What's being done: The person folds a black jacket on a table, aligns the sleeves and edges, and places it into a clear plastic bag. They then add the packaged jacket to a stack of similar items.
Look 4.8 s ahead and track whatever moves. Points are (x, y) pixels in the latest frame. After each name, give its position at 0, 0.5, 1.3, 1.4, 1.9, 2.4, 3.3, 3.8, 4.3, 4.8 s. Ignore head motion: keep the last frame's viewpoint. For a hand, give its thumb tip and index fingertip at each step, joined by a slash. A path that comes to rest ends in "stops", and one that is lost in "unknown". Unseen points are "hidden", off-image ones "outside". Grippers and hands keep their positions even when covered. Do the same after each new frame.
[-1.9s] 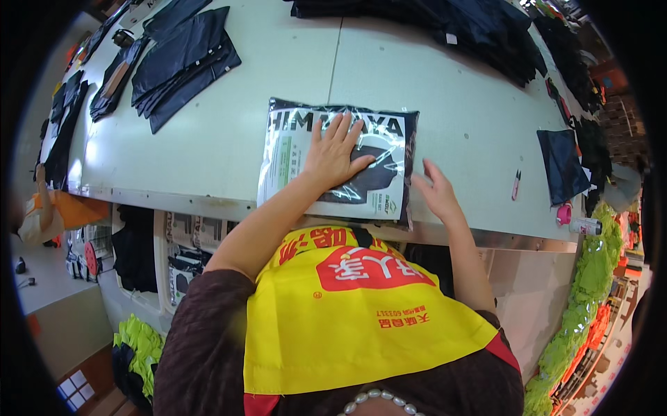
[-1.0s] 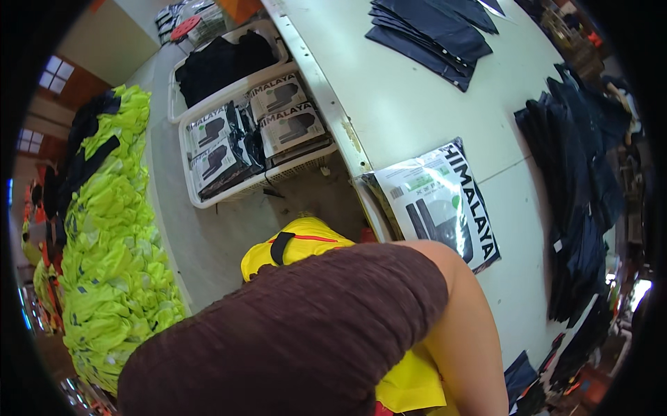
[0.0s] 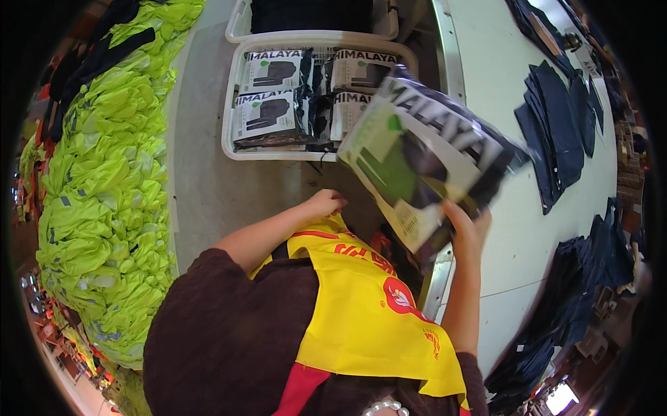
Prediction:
Himalaya plastic-bagged jacket package: (427, 161) (329, 101) hidden hidden hidden hidden hidden hidden hidden hidden
dark navy hooded rain jacket: hidden hidden hidden hidden hidden (320, 319) (359, 405) outside outside (396, 407)
left hand: (347, 203)/(343, 206) (310, 201)/(311, 203) (376, 244)/(374, 239) (387, 273)/(387, 269) (407, 371)/(417, 375) (403, 369)/(421, 374) (355, 395)/(342, 379) outside outside outside/(420, 413)
right hand: (449, 203)/(454, 194) (342, 122)/(342, 123) (350, 304)/(352, 303) (336, 308)/(335, 309) (301, 320)/(299, 319) (318, 319)/(322, 323) (334, 405)/(345, 406) outside outside (348, 387)/(345, 375)

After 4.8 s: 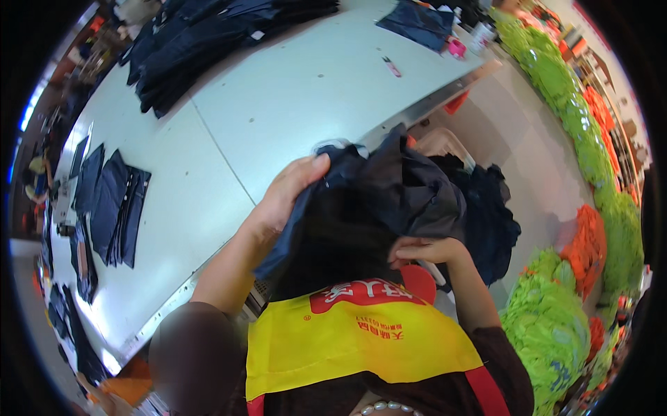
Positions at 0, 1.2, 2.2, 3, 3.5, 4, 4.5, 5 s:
dark navy hooded rain jacket: (360, 213) (228, 221) (190, 44) (190, 44) (236, 133) (237, 143) (218, 107) (222, 87)
left hand: (330, 159)/(345, 163) (163, 297)/(160, 274) (154, 82)/outside (213, 37)/outside (213, 232)/(188, 231) (184, 289)/(180, 284) (254, 142)/(243, 128) (277, 120)/(273, 109)
right hand: (395, 255)/(387, 261) (397, 155)/(394, 111) (320, 60)/(315, 60) (393, 74)/(392, 64) (348, 131)/(341, 100) (398, 79)/(397, 70) (316, 79)/(310, 72) (261, 54)/(273, 40)

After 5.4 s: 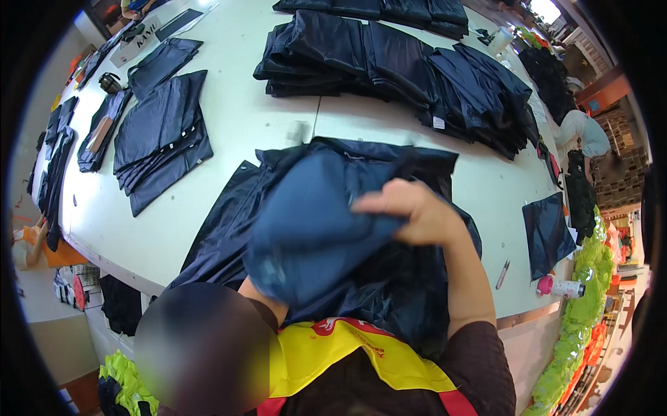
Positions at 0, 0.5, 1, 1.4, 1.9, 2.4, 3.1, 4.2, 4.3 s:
dark navy hooded rain jacket: (344, 244) (332, 275) (324, 289) (324, 307) (322, 304) (321, 318) (318, 305) (305, 263) (304, 261)
left hand: (370, 199)/(360, 173) (313, 274)/(334, 277) (315, 289)/(317, 284) (292, 274)/(289, 274) (264, 232)/(266, 225) (302, 255)/(302, 249) (310, 311)/(315, 305) (264, 156)/(262, 157) (263, 157)/(261, 157)
right hand: (394, 221)/(369, 193) (410, 273)/(402, 254) (335, 284)/(327, 272) (358, 284)/(356, 276) (415, 273)/(416, 264) (433, 237)/(436, 240) (425, 229)/(434, 222) (452, 215)/(453, 213) (452, 214)/(453, 212)

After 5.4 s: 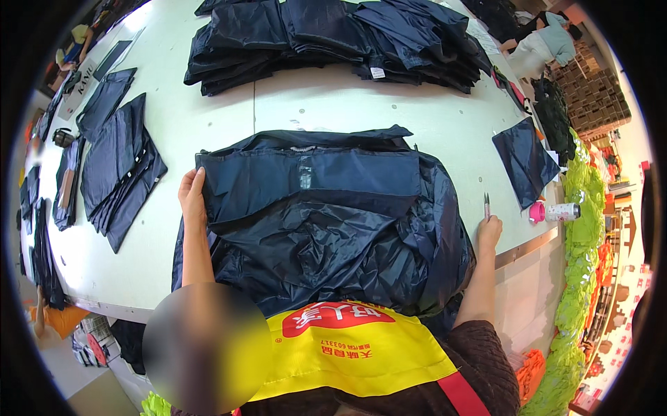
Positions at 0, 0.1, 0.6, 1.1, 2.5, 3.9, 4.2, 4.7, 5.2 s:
dark navy hooded rain jacket: (318, 229) (323, 228) (321, 226) (274, 234) (275, 237) (316, 230) (318, 229) (319, 221) (314, 223)
pink thread snips: (487, 208) (485, 201) (358, 145) (273, 135) (271, 155) (469, 202) stops
left hand: (200, 170)/(199, 166) (199, 168)/(193, 161) (219, 164)/(218, 158) (252, 170)/(253, 165) (253, 162)/(248, 159) (345, 232)/(345, 195) (361, 178)/(358, 155) (352, 154)/(352, 148) (285, 128)/(289, 132)
right hand: (484, 217)/(488, 217) (484, 213)/(483, 213) (353, 155)/(344, 162) (258, 159)/(258, 152) (269, 159)/(287, 169) (397, 186)/(398, 182) (397, 189)/(397, 183) stops

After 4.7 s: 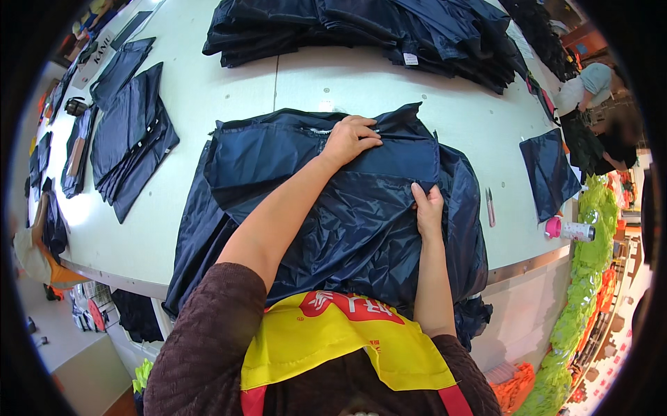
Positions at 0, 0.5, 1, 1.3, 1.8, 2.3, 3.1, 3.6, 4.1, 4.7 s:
dark navy hooded rain jacket: (333, 208) (327, 209) (326, 211) (306, 209) (317, 220) (320, 209) (314, 214) (319, 214) (349, 211) (356, 211)
left hand: (376, 142)/(376, 135) (307, 107)/(311, 112) (125, 175)/(135, 166) (433, 313)/(468, 245) (371, 245)/(377, 227) (359, 238)/(365, 217) (291, 201)/(305, 180) (287, 239)/(296, 211) (283, 234)/(287, 224) (284, 197)/(276, 188)
right hand: (414, 184)/(414, 180) (417, 183)/(416, 181) (416, 184)/(420, 171) (403, 181)/(419, 159) (373, 170)/(382, 139) (327, 176)/(332, 156) (327, 189)/(328, 168) (320, 193)/(318, 158) (370, 237)/(364, 229) (362, 194)/(371, 192)

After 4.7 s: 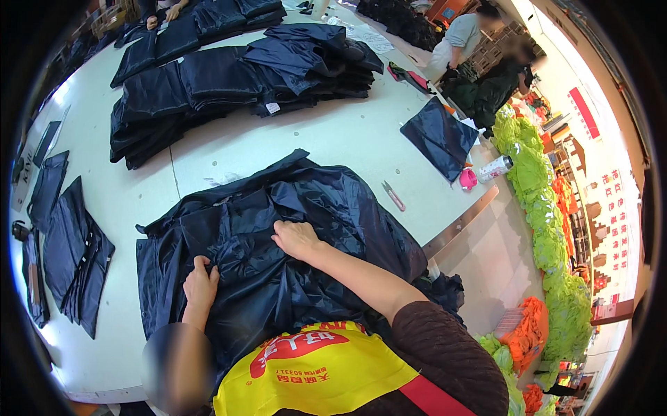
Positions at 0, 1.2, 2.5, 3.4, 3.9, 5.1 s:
dark navy hooded rain jacket: (276, 255) (268, 254) (252, 267) (245, 269) (243, 269) (237, 266)
left hand: (214, 268)/(205, 262) (235, 265)/(233, 261) (232, 238)/(226, 234) (235, 236)/(229, 229) (230, 225)/(228, 222) (231, 205)/(226, 193)
right hand: (274, 239)/(282, 234) (244, 263)/(245, 254) (246, 236)/(242, 228) (258, 167)/(261, 173) (238, 230)/(229, 218) (222, 169)/(225, 166)

